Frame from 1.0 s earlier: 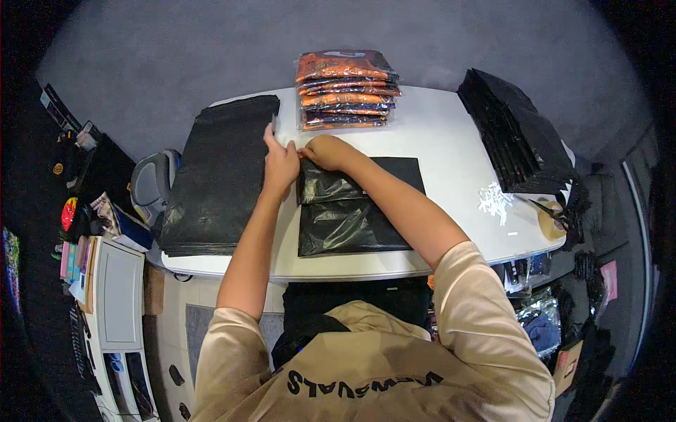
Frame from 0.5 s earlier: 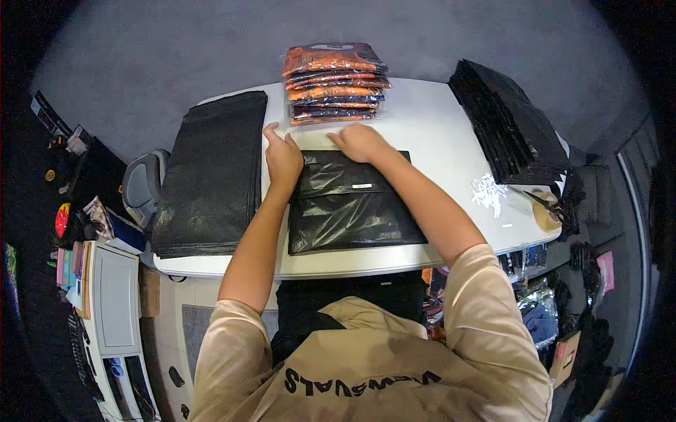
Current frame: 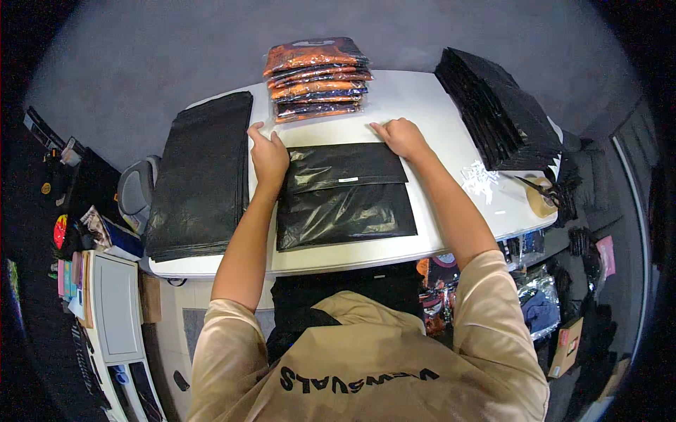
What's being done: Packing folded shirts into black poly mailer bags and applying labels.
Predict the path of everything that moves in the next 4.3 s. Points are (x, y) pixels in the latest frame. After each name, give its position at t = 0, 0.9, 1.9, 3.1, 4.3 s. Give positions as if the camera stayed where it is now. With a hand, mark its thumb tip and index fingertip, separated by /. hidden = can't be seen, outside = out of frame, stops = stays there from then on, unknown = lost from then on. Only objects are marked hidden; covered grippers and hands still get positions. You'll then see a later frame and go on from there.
strip of clear tape: (258, 126) (298, 152) (323, 139) (343, 150) (340, 166)
left hand: (273, 131)/(259, 122) (279, 195)/(286, 153) (319, 179)/(314, 139) (334, 187)/(334, 147) (322, 167)/(327, 159)
right hand: (368, 126)/(388, 140) (395, 183)/(394, 176) (358, 183)/(356, 174) (357, 187)/(357, 179) (364, 177)/(365, 166)

